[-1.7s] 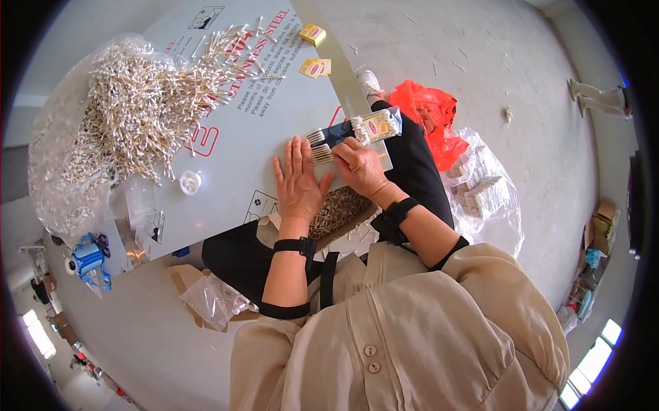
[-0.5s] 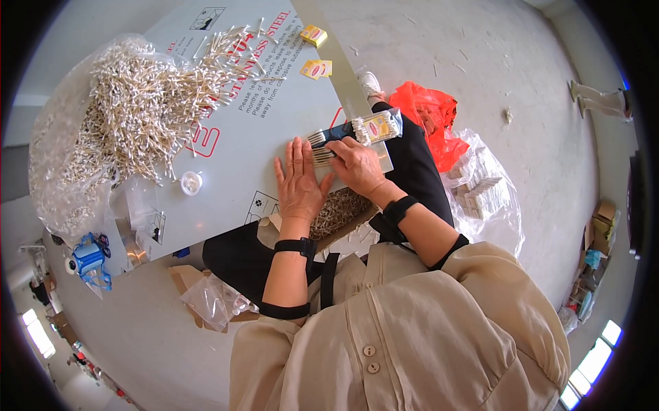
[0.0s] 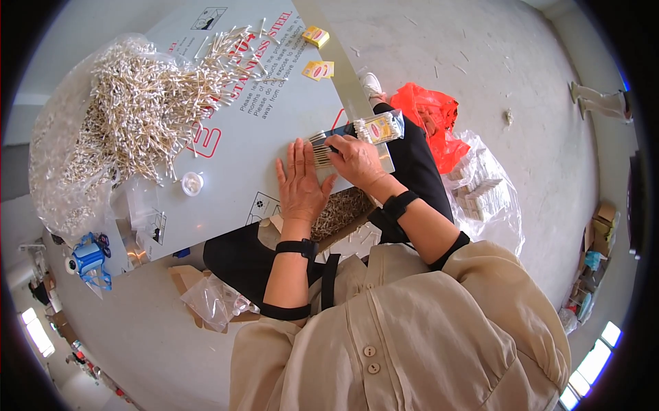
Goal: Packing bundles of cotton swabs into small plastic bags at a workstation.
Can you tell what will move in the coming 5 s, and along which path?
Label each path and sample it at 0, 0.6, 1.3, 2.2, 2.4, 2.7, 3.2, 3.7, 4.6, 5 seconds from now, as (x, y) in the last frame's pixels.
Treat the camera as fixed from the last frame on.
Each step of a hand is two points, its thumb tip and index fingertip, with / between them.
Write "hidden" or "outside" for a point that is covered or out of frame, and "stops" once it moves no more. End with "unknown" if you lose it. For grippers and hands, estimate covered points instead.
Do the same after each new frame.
right hand: (330, 155)/(329, 143) (325, 136)/(321, 131) (338, 149)/(339, 148) (340, 164)/(339, 158) (339, 164)/(338, 159) (339, 164)/(339, 160) (339, 164)/(337, 158) (340, 164)/(336, 155) (337, 160)/(332, 141) (335, 164)/(323, 136)

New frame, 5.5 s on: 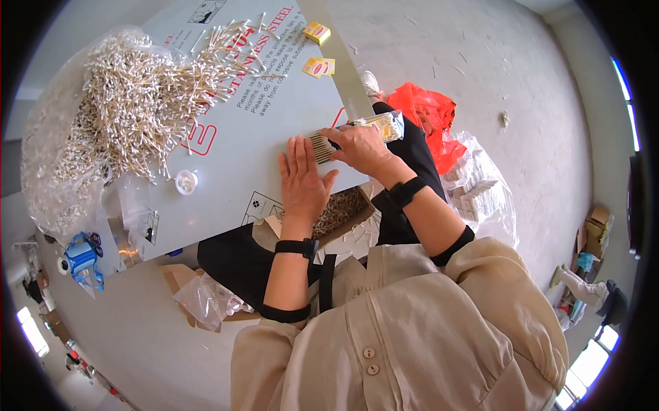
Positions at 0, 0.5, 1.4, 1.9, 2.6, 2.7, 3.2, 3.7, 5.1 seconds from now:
small clear swab bag with yellow label: (383, 127) (383, 127) (383, 127) (381, 126) (366, 132) (366, 132) (367, 132) hidden (373, 131)
row of wooden cotton swabs: (322, 147) (329, 142) (325, 142) (323, 143) (328, 138) (330, 138) (344, 137) stops
dark blue plastic guide strip: (343, 128) (343, 128) (343, 128) (343, 128) (343, 128) (343, 128) (343, 128) (343, 128) (311, 148)
left hand: (334, 171)/(306, 139) (338, 166)/(314, 135) (306, 156)/(295, 134) (325, 164)/(305, 133) (340, 159)/(312, 131) unknown
right hand: (333, 158)/(324, 132) (338, 164)/(333, 128) (289, 171)/(289, 136) (383, 127)/(387, 99) (365, 139)/(363, 111) stops

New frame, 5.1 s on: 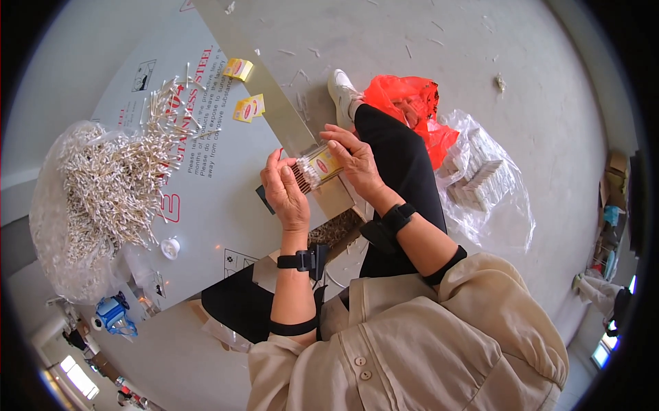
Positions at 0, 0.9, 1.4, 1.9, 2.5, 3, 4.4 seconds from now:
row of wooden cotton swabs: (301, 177) (295, 180) (292, 181) (296, 179) (312, 169) (315, 169) hidden
dark blue plastic guide strip: (266, 196) hidden hidden hidden (296, 178) (270, 196) (293, 181)
left hand: (284, 166)/(279, 150) (264, 167)/(261, 151) (257, 175)/(252, 157) (254, 171)/(258, 150) (269, 172)/(268, 148) (274, 169)/(272, 145) (289, 184)/(273, 161)
right hand: (329, 144)/(321, 135) (329, 141)/(321, 139) (330, 142)/(321, 140) (329, 143)/(319, 140) (340, 136)/(336, 125) (338, 132)/(325, 126) (327, 151)/(336, 130)

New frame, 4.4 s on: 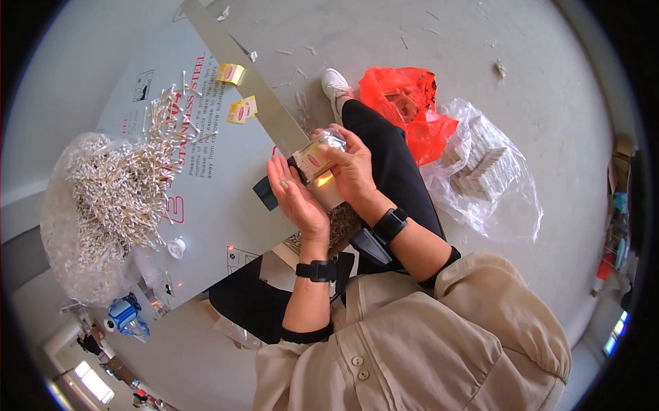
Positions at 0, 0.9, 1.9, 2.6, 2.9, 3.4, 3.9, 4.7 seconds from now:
small clear swab bag with yellow label: (317, 156) (324, 150) (327, 149) (329, 148) (339, 141) (338, 140) (330, 147) (330, 147)
dark blue plastic guide strip: (287, 178) (289, 166) (291, 166) (287, 168) (285, 179) (280, 182) (304, 164) (294, 169)
left hand: (282, 180)/(268, 159) (259, 173)/(281, 160) (266, 166)/(283, 156) (263, 170)/(275, 155) (352, 168)/(321, 132) unknown
right hand: (320, 146)/(329, 125) (317, 149)/(323, 132) (322, 145)/(324, 129) (331, 135)/(328, 123) (370, 121)/(324, 119) (384, 122)/(326, 118) (376, 119)/(337, 114) (339, 131)/(324, 123)

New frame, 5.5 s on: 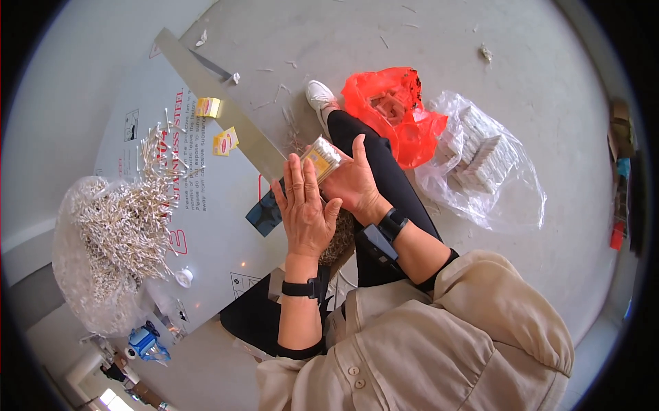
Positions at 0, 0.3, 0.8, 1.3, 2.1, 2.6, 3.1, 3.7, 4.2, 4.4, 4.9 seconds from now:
small clear swab bag with yellow label: (320, 161) (313, 166) (314, 164) (340, 140) (277, 217) (273, 213) stops
dark blue plastic guide strip: (269, 211) (289, 186) (279, 194) (281, 207) (216, 285) stops
left hand: (343, 196)/(307, 158) (322, 200)/(284, 173) (330, 207)/(298, 182) (305, 199)/(290, 176) (268, 225)/(263, 225) (270, 209)/(269, 212) (277, 204)/(274, 204) (277, 207)/(272, 205) (269, 215)/(263, 214) stops
right hand: (361, 134)/(309, 137) (352, 132)/(321, 132) (317, 147)/(313, 138) (347, 119)/(334, 119) (291, 221)/(276, 208) (277, 210)/(279, 204) (285, 212)/(275, 202) (283, 212)/(272, 203) (283, 205)/(276, 203) (283, 208)/(273, 204) (283, 213)/(270, 210)

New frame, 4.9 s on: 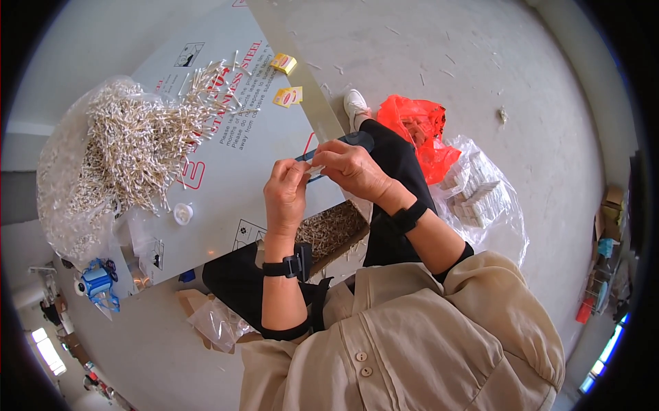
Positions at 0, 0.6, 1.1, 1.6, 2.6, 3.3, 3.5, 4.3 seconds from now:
small clear swab bag with yellow label: (314, 171) (311, 168) (310, 174) (312, 180) (309, 183) (297, 190) (301, 188) (301, 176)
left hand: (303, 174)/(306, 163) (306, 177)/(302, 175) (302, 179)/(296, 182) (304, 180)/(304, 178) (299, 187)/(296, 186) (297, 190)/(294, 190) (296, 188)/(293, 189) (282, 187)/(282, 184)
right hand: (325, 173)/(317, 164) (323, 170)/(322, 163) (320, 176)/(327, 170) (320, 178)/(320, 169) (319, 182)/(325, 175) (305, 191)/(306, 182) (310, 187)/(311, 179) (340, 163)/(341, 157)

